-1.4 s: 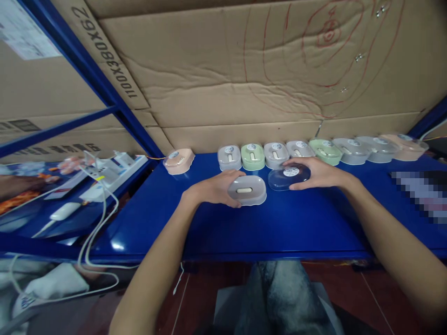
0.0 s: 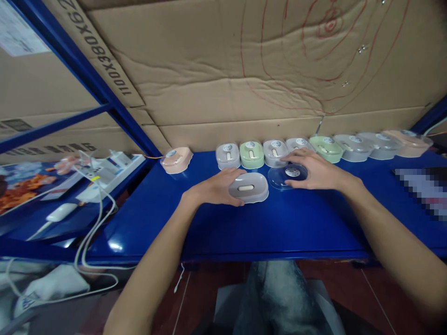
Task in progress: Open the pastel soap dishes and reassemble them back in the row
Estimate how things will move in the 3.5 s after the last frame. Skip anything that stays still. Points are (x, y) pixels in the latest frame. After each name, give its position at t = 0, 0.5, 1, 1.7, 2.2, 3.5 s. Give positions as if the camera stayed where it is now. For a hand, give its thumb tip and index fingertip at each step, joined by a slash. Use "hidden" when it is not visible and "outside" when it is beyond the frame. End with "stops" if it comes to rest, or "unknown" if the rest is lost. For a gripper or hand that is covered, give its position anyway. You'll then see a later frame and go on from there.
clear soap dish lid with round sticker: (288, 176) (307, 174) stops
pale lavender soap dish base: (249, 192) (257, 191) (264, 190) (263, 191) (263, 190) (267, 195)
lavender slotted soap dish tray: (248, 187) (257, 186) (263, 185) (263, 185) (263, 184) (263, 179)
left hand: (245, 205)/(250, 176) (257, 204)/(262, 172) (265, 204)/(264, 168) (260, 204)/(261, 168) (260, 204)/(261, 168) (264, 203)/(259, 161)
right hand: (284, 186)/(276, 163) (264, 207)/(252, 174) (265, 203)/(255, 171) (264, 201)/(256, 175) (264, 201)/(256, 176) (264, 193)/(259, 170)

